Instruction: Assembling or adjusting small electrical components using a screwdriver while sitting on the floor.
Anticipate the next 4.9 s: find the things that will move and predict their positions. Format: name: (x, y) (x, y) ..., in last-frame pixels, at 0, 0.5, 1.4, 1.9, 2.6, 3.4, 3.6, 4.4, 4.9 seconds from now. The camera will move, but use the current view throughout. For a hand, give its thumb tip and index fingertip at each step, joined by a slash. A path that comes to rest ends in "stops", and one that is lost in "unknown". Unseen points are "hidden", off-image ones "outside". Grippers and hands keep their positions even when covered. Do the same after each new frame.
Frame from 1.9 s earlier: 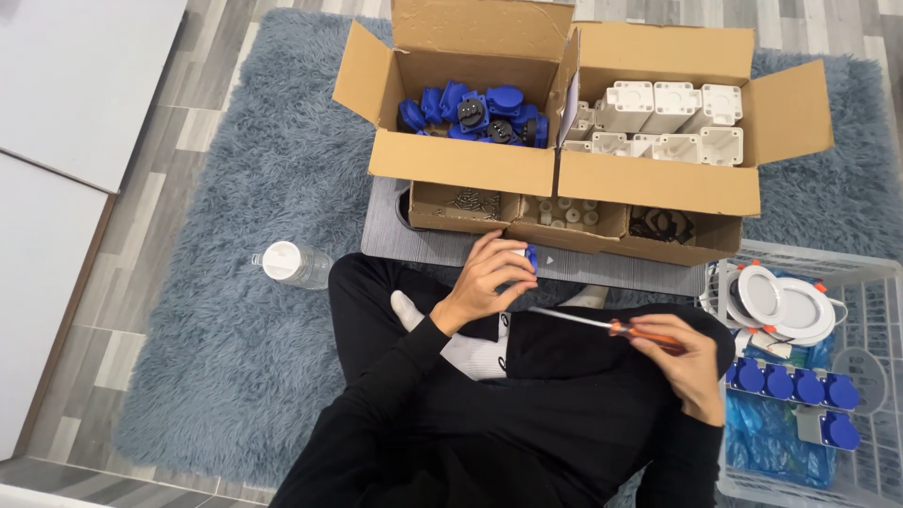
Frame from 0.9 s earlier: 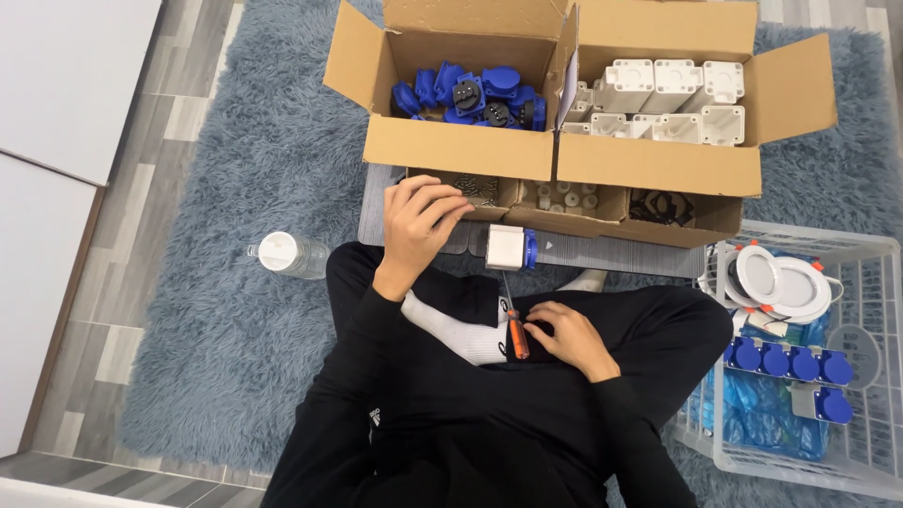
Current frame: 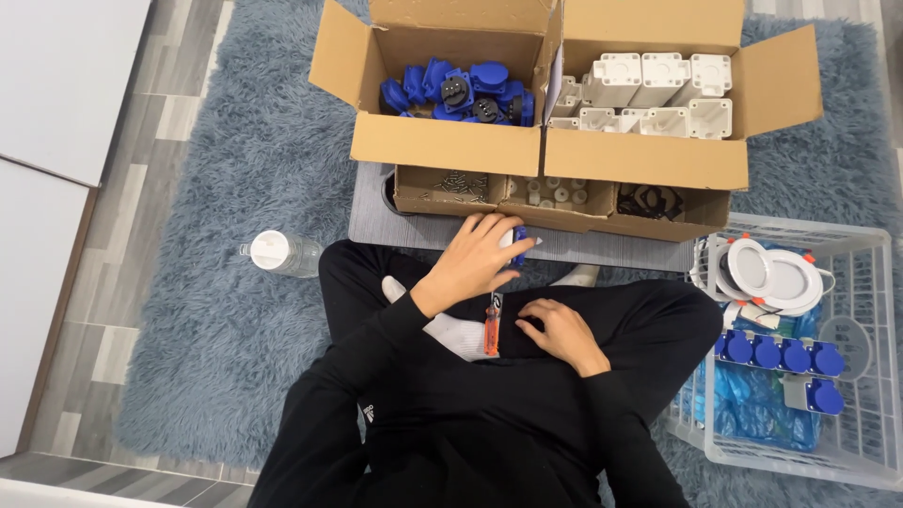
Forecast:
orange-handled screwdriver: (494, 310) (494, 310) (494, 310) (494, 310) (494, 310) (494, 310) (494, 310) (499, 301) (523, 301)
blue socket with black back: (519, 246) (510, 240) (503, 300) (506, 315) (468, 309) (472, 317) (467, 317) (460, 310) (451, 298)
left hand: (514, 273)/(530, 241) (519, 269)/(528, 232) (518, 329)/(511, 302) (522, 337)/(506, 317) (483, 331)/(465, 310) (489, 330)/(472, 309) (489, 328)/(472, 306) (462, 300)/(475, 299) (462, 298)/(462, 286)
right hand: (523, 324)/(522, 317) (524, 325)/(523, 318) (528, 311)/(523, 298) (522, 303)/(515, 300) (687, 244)/(684, 238) (555, 285)/(557, 281) (503, 325)/(503, 311) (505, 328)/(507, 307) (540, 321)/(540, 307)

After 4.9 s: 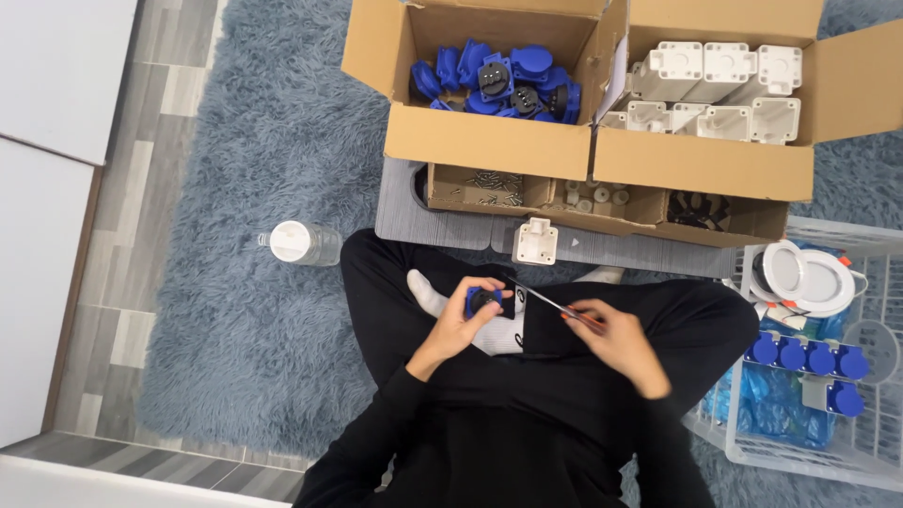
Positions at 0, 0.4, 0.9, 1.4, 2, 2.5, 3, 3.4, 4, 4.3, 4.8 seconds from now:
orange-handled screwdriver: (563, 310) (590, 319) (578, 322) (580, 323) (582, 326) (575, 330) (560, 336) (560, 331) (567, 331) stops
left hand: (496, 303)/(495, 288) (491, 292)/(487, 286) (507, 306)/(499, 289) (511, 309)/(501, 295) (506, 302)/(497, 296) (509, 310)/(494, 301) (507, 312)/(493, 299) (512, 313)/(492, 291) (508, 280)/(498, 283) (499, 266)/(502, 281) (498, 268)/(500, 282)
right hand: (574, 325)/(573, 309) (606, 342)/(608, 325) (598, 343)/(600, 325) (599, 344)/(601, 329) (599, 344)/(601, 335) (595, 350)/(597, 337) (587, 346)/(574, 342) (573, 352)/(575, 333) (578, 351)/(578, 334) stops

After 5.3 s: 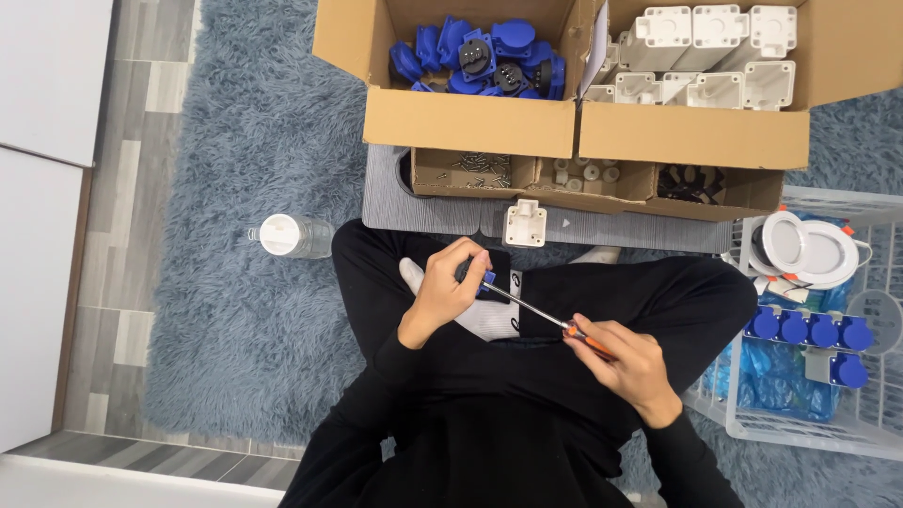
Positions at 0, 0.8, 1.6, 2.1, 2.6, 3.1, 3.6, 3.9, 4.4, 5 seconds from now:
right hand: (573, 338)/(575, 320) (571, 340)/(573, 319) (554, 339)/(554, 322) (550, 339)/(551, 320) (556, 337)/(556, 318) (557, 337)/(557, 316) (563, 334)/(564, 312) (561, 342)/(554, 330) (556, 340)/(557, 319) (561, 340)/(565, 317)

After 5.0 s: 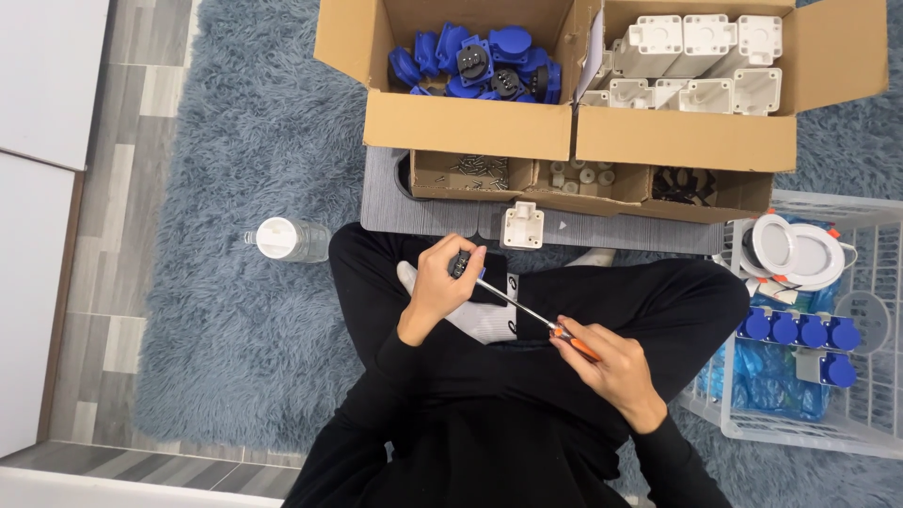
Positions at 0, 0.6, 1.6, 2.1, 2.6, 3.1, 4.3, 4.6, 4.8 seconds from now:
orange-handled screwdriver: (540, 319) (545, 324) (544, 334) (537, 332) (524, 338) (515, 341) (533, 295) (514, 307) (500, 321)
blue socket with black back: (464, 265) (462, 268) (464, 270) (459, 275) (455, 278) (457, 276) (477, 294) (488, 308) (490, 306)
left hand: (482, 252)/(478, 262) (482, 255)/(477, 262) (483, 260)/(480, 265) (478, 255)/(476, 270) (475, 264)/(469, 273) (474, 261)/(469, 272) (498, 310)/(483, 283) (514, 322)/(497, 296) (508, 306)/(499, 296)
right hand: (559, 342)/(563, 318) (561, 342)/(565, 319) (556, 350)/(552, 331) (549, 347)/(543, 330) (544, 347)/(545, 326) (542, 342)/(545, 324) (558, 297)/(561, 280) (540, 318)/(537, 296) (520, 327)/(525, 288)

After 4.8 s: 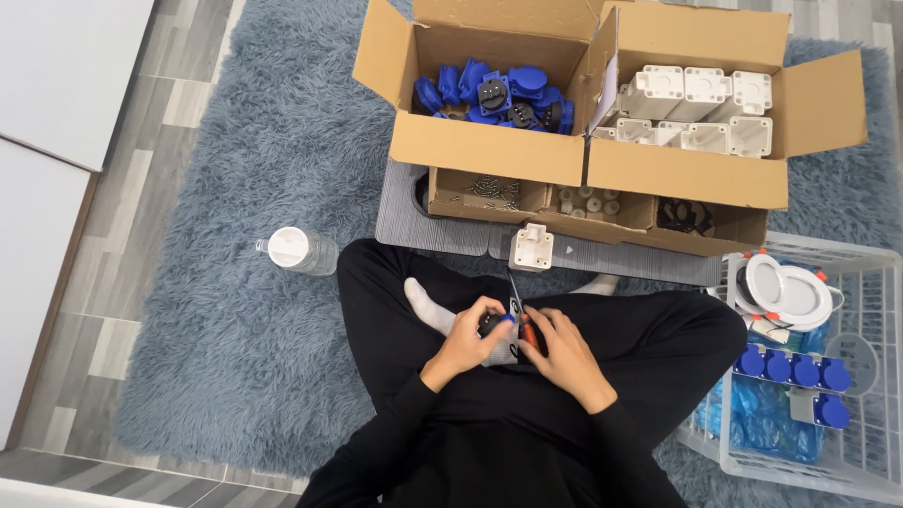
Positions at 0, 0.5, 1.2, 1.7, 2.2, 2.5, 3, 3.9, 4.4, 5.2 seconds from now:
blue socket with black back: (494, 325) (514, 341) (520, 348) (513, 342) (519, 327) (516, 315) (519, 315) (527, 316) stops
left hand: (512, 326)/(503, 315) (513, 316)/(527, 318) (511, 326)/(528, 354) (504, 310)/(516, 346) (520, 321)/(530, 302) (531, 340)/(522, 295) (522, 342)/(526, 295) (516, 321)/(520, 297) (531, 341)/(523, 288) (527, 324)/(528, 296)
right hand: (522, 347)/(527, 310) (496, 352)/(507, 308) (549, 323)/(520, 326) (513, 348)/(507, 323) (503, 344)/(520, 303) (530, 326)/(530, 296) (526, 330)/(530, 304) (531, 333)/(536, 312) stops

